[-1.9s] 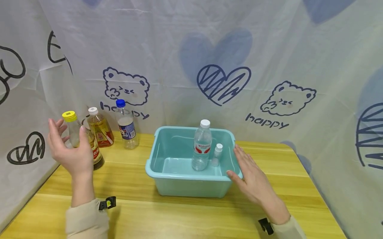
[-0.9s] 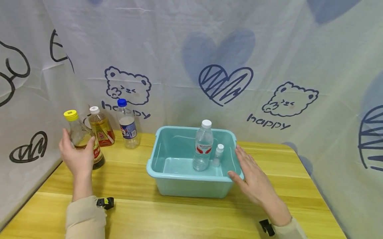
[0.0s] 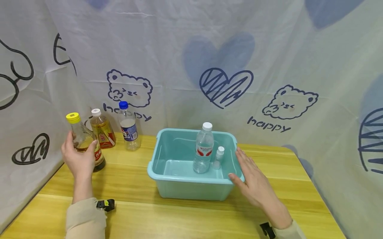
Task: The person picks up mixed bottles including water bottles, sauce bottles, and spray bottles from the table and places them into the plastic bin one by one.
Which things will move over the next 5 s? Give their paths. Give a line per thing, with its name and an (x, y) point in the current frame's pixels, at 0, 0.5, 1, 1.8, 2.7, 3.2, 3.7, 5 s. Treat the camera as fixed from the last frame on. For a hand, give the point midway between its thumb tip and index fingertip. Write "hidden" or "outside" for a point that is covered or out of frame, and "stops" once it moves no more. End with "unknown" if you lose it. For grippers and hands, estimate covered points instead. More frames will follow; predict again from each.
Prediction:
yellow-capped dark vinegar bottle: (87, 143) (89, 141) (93, 136) (105, 128) (117, 115) (135, 110) (153, 113) (180, 139)
left hand: (87, 134) (90, 133) (94, 127) (106, 121) (119, 110) (136, 106) (153, 109) (182, 133)

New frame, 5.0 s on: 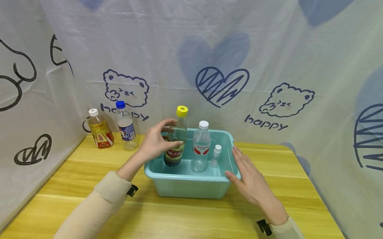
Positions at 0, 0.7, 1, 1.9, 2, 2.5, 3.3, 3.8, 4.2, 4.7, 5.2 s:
left hand: (179, 132) (179, 138) (178, 139) (173, 130) (171, 128) (150, 121) (126, 116) (125, 115) stops

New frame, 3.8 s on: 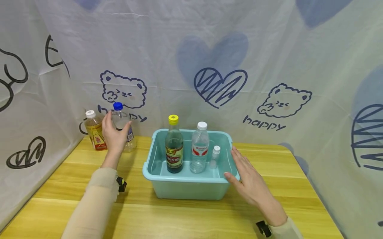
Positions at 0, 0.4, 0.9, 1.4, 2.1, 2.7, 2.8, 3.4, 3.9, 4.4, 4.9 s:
blue-capped clear plastic bottle: (123, 127) (123, 127) (122, 128) (122, 128) (125, 125) (126, 126) (125, 126) (125, 124) (134, 128) (161, 137) (181, 145)
left hand: (123, 116) (124, 116) (122, 117) (121, 116) (123, 114) (122, 116) (122, 116) (121, 116) (130, 120) (156, 130) (179, 138)

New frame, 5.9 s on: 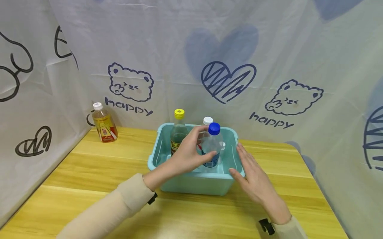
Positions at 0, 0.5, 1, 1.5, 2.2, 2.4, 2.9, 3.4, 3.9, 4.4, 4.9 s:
blue-capped clear plastic bottle: (211, 147) (217, 155) stops
left hand: (211, 139) (216, 146) (217, 149) (218, 150) (216, 142) (212, 138) (186, 128) (149, 116) (123, 110) (106, 111) (102, 112)

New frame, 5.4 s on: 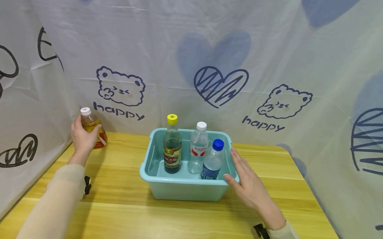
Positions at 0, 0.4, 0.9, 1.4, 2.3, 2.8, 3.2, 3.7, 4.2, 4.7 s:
white-capped tea bottle with yellow-red label: (93, 129) (93, 129) (93, 131) (93, 132) (99, 129) (104, 128) (106, 125) (112, 124) (123, 130) (147, 136)
left hand: (93, 119) (93, 120) (93, 121) (93, 122) (98, 119) (102, 118) (104, 115) (109, 112) (120, 116) (146, 123)

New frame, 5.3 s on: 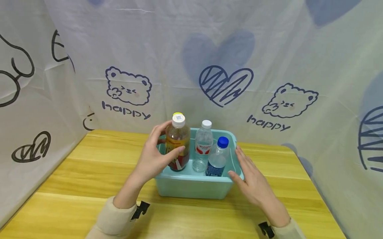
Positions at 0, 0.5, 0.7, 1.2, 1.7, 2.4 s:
white-capped tea bottle with yellow-red label: (178, 145) (185, 151) (187, 153) (190, 157) (192, 162) (192, 166)
left hand: (178, 134) (186, 141) (188, 142) (189, 148) (192, 153) (192, 157)

